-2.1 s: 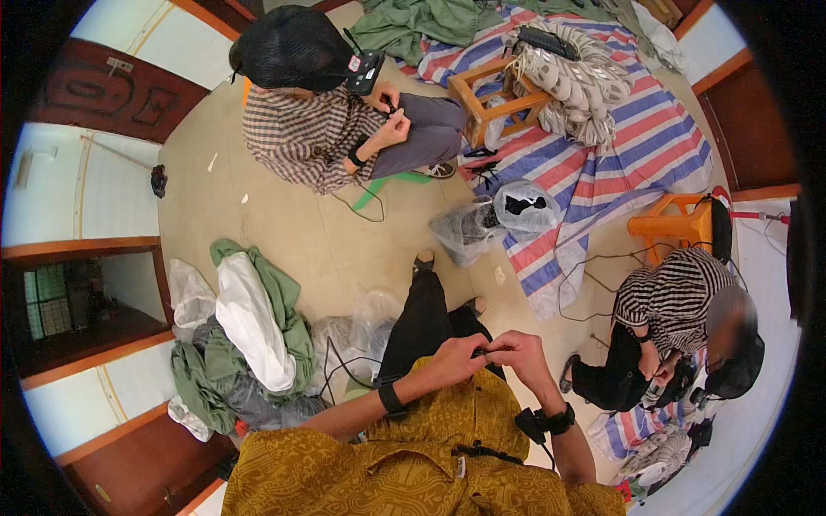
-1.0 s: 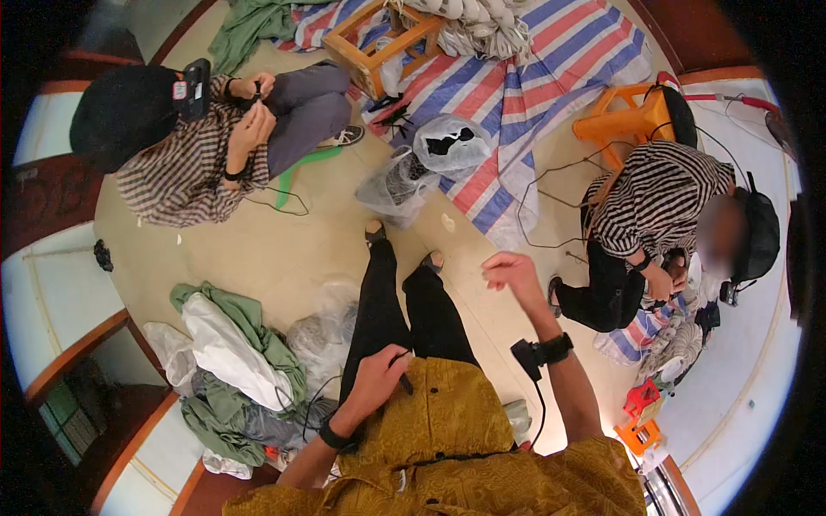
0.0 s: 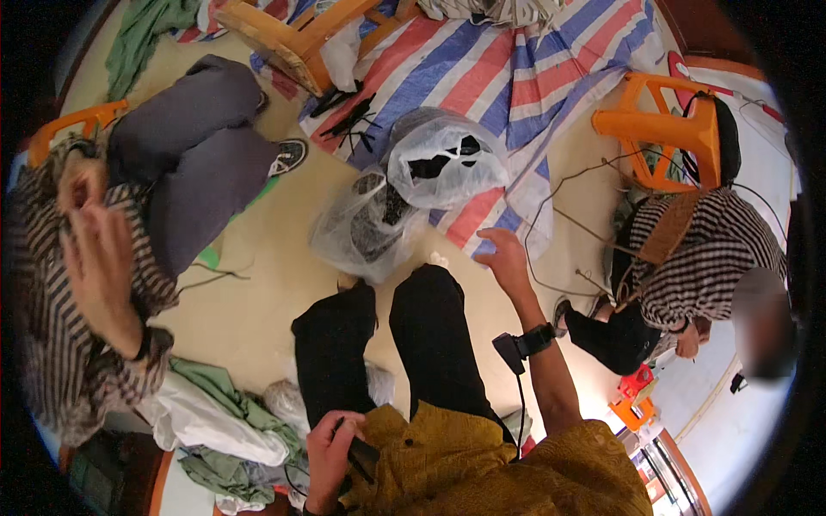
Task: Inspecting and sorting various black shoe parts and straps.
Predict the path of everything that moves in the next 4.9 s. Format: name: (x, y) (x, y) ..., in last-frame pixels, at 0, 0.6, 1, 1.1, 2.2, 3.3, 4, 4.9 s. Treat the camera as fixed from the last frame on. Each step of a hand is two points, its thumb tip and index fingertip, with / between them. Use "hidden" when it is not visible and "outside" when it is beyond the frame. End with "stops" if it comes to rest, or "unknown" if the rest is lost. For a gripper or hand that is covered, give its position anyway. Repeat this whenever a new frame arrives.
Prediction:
single black shoe strap: (361, 454) hidden hidden hidden (382, 358) hidden hidden hidden
bunch of black shoe straps: hidden hidden (469, 166) (468, 163) (557, 201) hidden hidden outside
left hand: (350, 421)/(359, 418) (349, 341)/(358, 339) (352, 331)/(363, 331) (356, 328)/(366, 328) (378, 334)/(386, 339) unknown
right hand: (479, 258)/(484, 235) (459, 206)/(463, 205) (457, 184)/(467, 171) (459, 180)/(467, 171) (543, 200)/(540, 191) unknown

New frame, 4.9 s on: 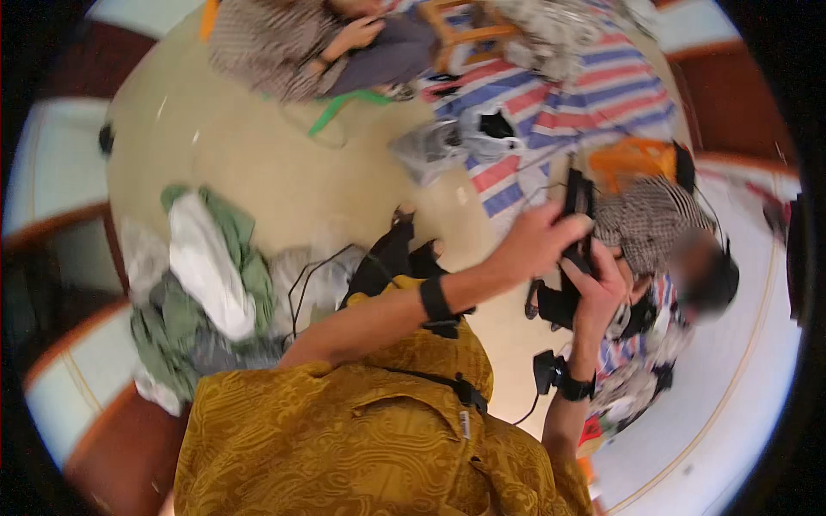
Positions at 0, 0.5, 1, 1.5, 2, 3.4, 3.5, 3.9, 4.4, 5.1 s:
single black shoe strap: hidden hidden hidden (398, 321) (428, 320) hidden hidden (381, 288) (381, 295) (380, 305)
bunch of black shoe straps: (577, 222) (450, 205) (412, 246) (393, 242) (464, 229) (377, 217) (371, 214) (379, 203) (398, 207) (381, 223)
left hand: (583, 221)/(578, 226) (456, 222)/(459, 225) (420, 257)/(430, 258) (392, 234)/(407, 235) (467, 239)/(478, 238) (383, 206)/(399, 224) (383, 202)/(397, 219) (375, 177)/(399, 188) (398, 184)/(415, 195) (382, 202)/(393, 203)
right hand: (568, 261)/(581, 236) (478, 253)/(473, 224) (445, 283)/(439, 258) (445, 271)/(440, 244) (471, 271)/(484, 235) (411, 249)/(404, 215) (402, 250)/(396, 214) (432, 244)/(439, 212) (467, 258)/(477, 231) (465, 273)/(474, 243)

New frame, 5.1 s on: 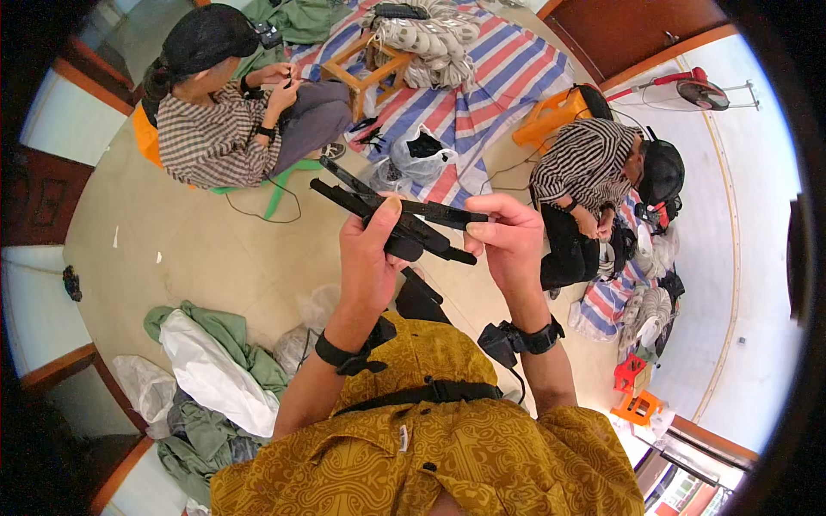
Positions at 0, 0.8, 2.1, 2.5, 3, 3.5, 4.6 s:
single black shoe strap: (421, 284) (448, 293) hidden hidden hidden hidden (381, 327)
bunch of black shoe straps: (395, 219) (431, 223) (474, 223) (473, 226) (472, 219) (452, 216) (366, 270)
left hand: (391, 201)/(397, 203) (433, 206)/(435, 206) (481, 210)/(483, 213) (482, 214)/(484, 213) (482, 206)/(484, 218) (463, 218)/(466, 226) (371, 261)/(375, 265)
right hand: (471, 227)/(467, 204) (505, 237)/(506, 213) (511, 231)/(518, 213) (512, 232)/(517, 218) (504, 240)/(507, 226) (478, 242)/(482, 218) (392, 282)/(380, 259)

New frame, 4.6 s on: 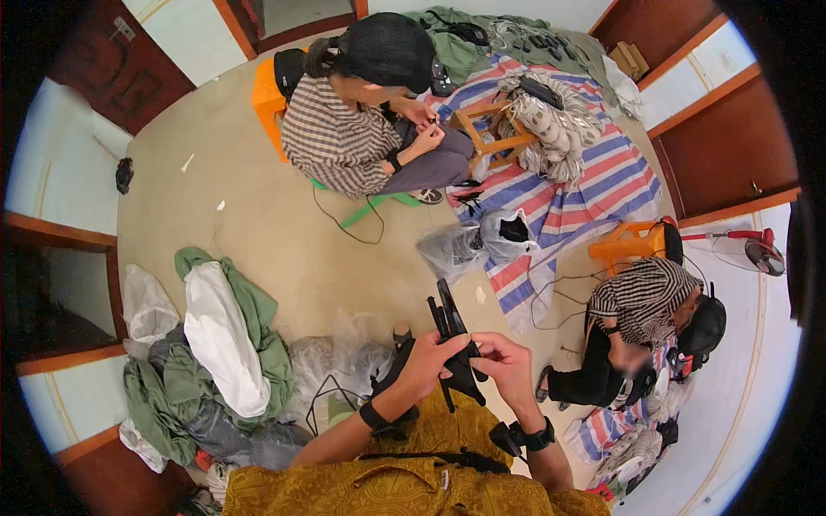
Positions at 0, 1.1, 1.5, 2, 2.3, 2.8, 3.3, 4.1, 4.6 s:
single black shoe strap: (447, 395) (471, 375) (466, 381) (457, 389) (451, 395) (445, 402) (443, 402) (449, 403) (454, 406)
bunch of black shoe straps: (456, 342) (479, 325) (471, 332) (462, 341) (457, 347) (451, 354) (448, 354) (452, 354) (458, 357)
left hand: (464, 337)/(463, 340) (487, 320)/(488, 320) (474, 325)/(475, 329) (465, 334)/(468, 338) (461, 340)/(462, 344) (455, 346)/(455, 351) (452, 347)/(454, 353) (456, 346)/(458, 351) (462, 350)/(464, 354)
right hand: (474, 361)/(473, 338) (496, 341)/(495, 316) (487, 346)/(484, 323) (479, 355)/(476, 332) (473, 361)/(471, 338) (466, 368)/(465, 344) (464, 369)/(463, 345) (472, 369)/(472, 347) (477, 373)/(477, 351)

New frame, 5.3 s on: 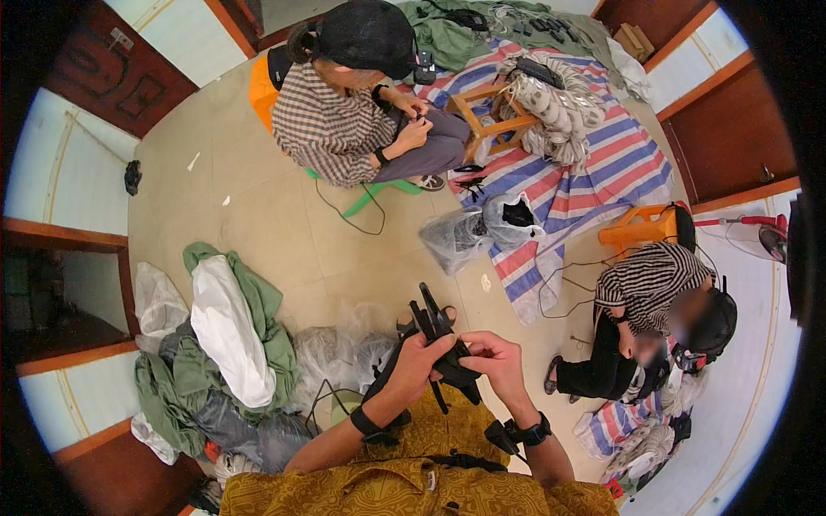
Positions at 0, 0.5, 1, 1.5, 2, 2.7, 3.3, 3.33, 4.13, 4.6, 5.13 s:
left hand: (448, 337)/(450, 341) (451, 340)/(454, 343) (449, 335)/(452, 340) (445, 333)/(447, 337) (447, 335)/(450, 338) (450, 348)/(454, 348) stops

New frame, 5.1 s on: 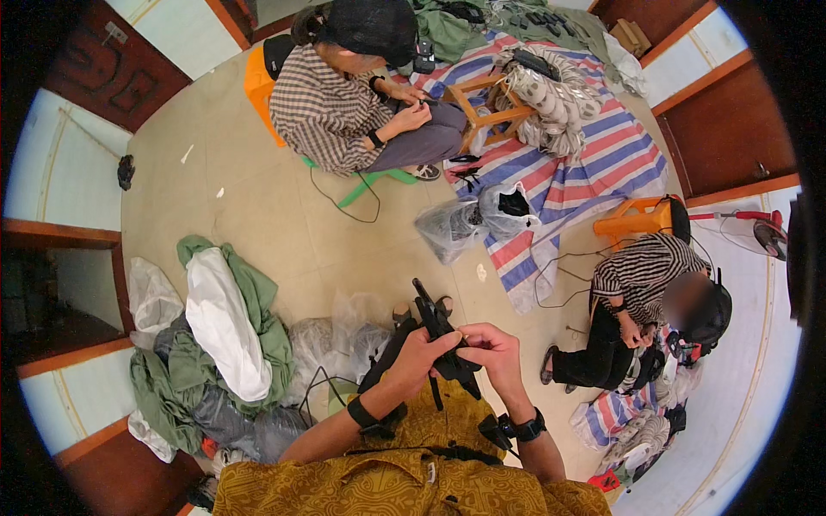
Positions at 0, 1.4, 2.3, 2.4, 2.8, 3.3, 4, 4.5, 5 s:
single black shoe strap: (436, 392) (442, 348) (447, 380) (441, 389) (432, 393) (471, 419) (556, 513) outside outside
bunch of black shoe straps: (444, 339) (436, 297) (455, 326) (448, 332) (440, 341) (488, 374) (573, 501) outside outside
left hand: (453, 334)/(457, 339) (425, 281)/(431, 269) (464, 317)/(469, 315) (456, 322)/(461, 321) (445, 325)/(450, 326) (496, 363)/(496, 362) (576, 502)/(573, 500) outside outside
right hand: (462, 351)/(460, 329) (459, 320)/(460, 306) (470, 341)/(475, 323) (462, 347)/(467, 329) (455, 354)/(458, 340) (519, 400)/(524, 387) (566, 508)/(563, 504) outside outside

